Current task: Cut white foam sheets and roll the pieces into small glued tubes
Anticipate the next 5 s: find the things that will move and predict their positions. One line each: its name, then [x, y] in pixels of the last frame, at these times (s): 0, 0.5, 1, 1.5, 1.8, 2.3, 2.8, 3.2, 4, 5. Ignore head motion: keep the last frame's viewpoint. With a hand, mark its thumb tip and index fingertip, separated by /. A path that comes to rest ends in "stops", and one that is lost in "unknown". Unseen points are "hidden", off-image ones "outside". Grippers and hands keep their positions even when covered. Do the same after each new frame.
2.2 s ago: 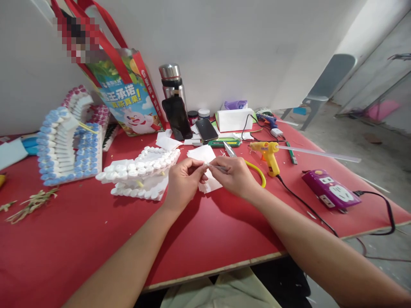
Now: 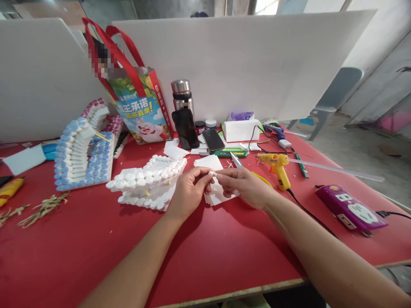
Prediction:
small white foam piece: [215, 177] [214, 174] [218, 176] [221, 176] [221, 177] [218, 183] [222, 177] [222, 179] [225, 179] [219, 176]
left hand: [213, 174]/[215, 173] [215, 175]/[217, 175] [218, 177]/[219, 175] [216, 175]/[218, 173] [219, 178]/[217, 176] [222, 187]/[216, 186] [220, 177]/[224, 176] [220, 177]/[218, 178] [217, 176]/[215, 177] [219, 177]/[215, 178]
right hand: [216, 175]/[217, 186] [218, 179]/[220, 188] [219, 178]/[219, 186] [217, 176]/[219, 181] [219, 180]/[219, 182] [220, 185]/[218, 189] [218, 177]/[221, 184] [221, 171]/[224, 180] [231, 158]/[216, 175] [217, 178]/[218, 181]

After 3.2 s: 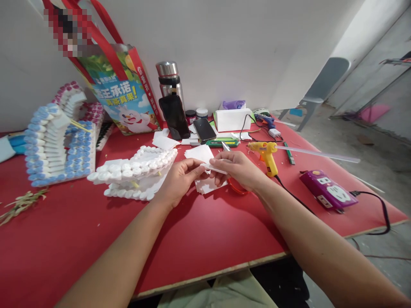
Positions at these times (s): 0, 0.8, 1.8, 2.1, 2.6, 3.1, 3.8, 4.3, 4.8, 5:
right hand: [209, 159]/[213, 169] [221, 148]/[206, 164] [206, 168]/[208, 170] [206, 164]/[208, 174] [209, 167]/[210, 174] [210, 170]/[208, 176] [211, 168]/[215, 177] [210, 170]/[213, 174] [212, 160]/[208, 169] [211, 161]/[206, 167]

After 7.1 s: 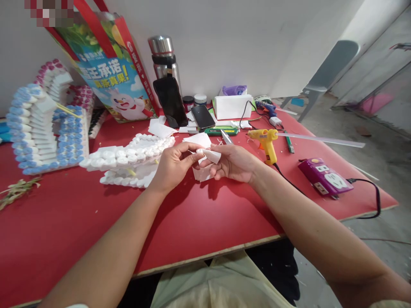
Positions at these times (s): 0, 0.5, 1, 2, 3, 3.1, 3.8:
right hand: [211, 146]/[204, 154] [207, 151]/[209, 155] [205, 154]/[211, 157] [204, 157]/[206, 161] [210, 142]/[206, 153] [207, 148]/[206, 158] [204, 157]/[207, 161]

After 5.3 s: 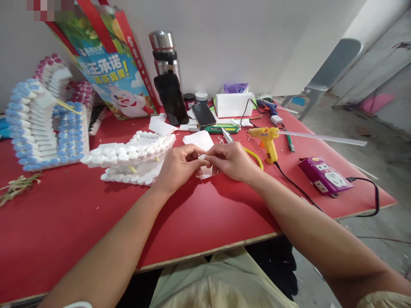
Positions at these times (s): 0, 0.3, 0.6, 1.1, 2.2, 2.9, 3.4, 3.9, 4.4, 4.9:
small white foam piece: [202, 157] [205, 155] [203, 151] [202, 146] [204, 149] [205, 148] [206, 150] [204, 150] [203, 154] [203, 155]
left hand: [211, 160]/[208, 157] [211, 156]/[211, 154] [210, 152]/[208, 152] [205, 148]/[203, 146] [206, 151]/[207, 148] [208, 148]/[204, 150] [212, 151]/[205, 151] [212, 152]/[204, 152] [212, 156]/[206, 154] [211, 157]/[209, 158]
right hand: [206, 158]/[208, 165] [206, 154]/[209, 161] [207, 152]/[210, 158] [205, 148]/[205, 150] [209, 147]/[211, 151] [207, 151]/[208, 153] [208, 151]/[210, 154] [204, 150]/[209, 155] [206, 155]/[207, 160] [207, 157]/[207, 161]

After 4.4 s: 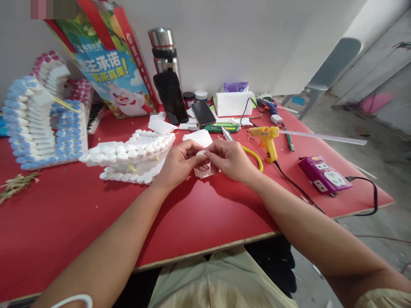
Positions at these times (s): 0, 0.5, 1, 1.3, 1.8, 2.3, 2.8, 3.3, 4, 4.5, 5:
small white foam piece: [202, 153] [203, 154] [202, 153] [202, 152] [199, 146] [201, 146] [201, 149] [203, 152] [202, 147] [198, 145] [190, 141]
left hand: [211, 155]/[205, 153] [210, 156]/[208, 157] [207, 156]/[203, 157] [206, 156]/[202, 157] [200, 145]/[202, 149] [202, 147]/[202, 152] [203, 150]/[204, 152] [204, 152]/[205, 154] [208, 151]/[206, 147] [204, 150]/[202, 145] [195, 145]/[195, 140]
right hand: [205, 154]/[206, 159] [206, 156]/[206, 160] [204, 153]/[205, 157] [203, 152]/[205, 157] [212, 134]/[214, 149] [207, 146]/[205, 143] [208, 149]/[202, 147] [209, 153]/[207, 152] [216, 139]/[217, 139] [265, 154]/[275, 156] unknown

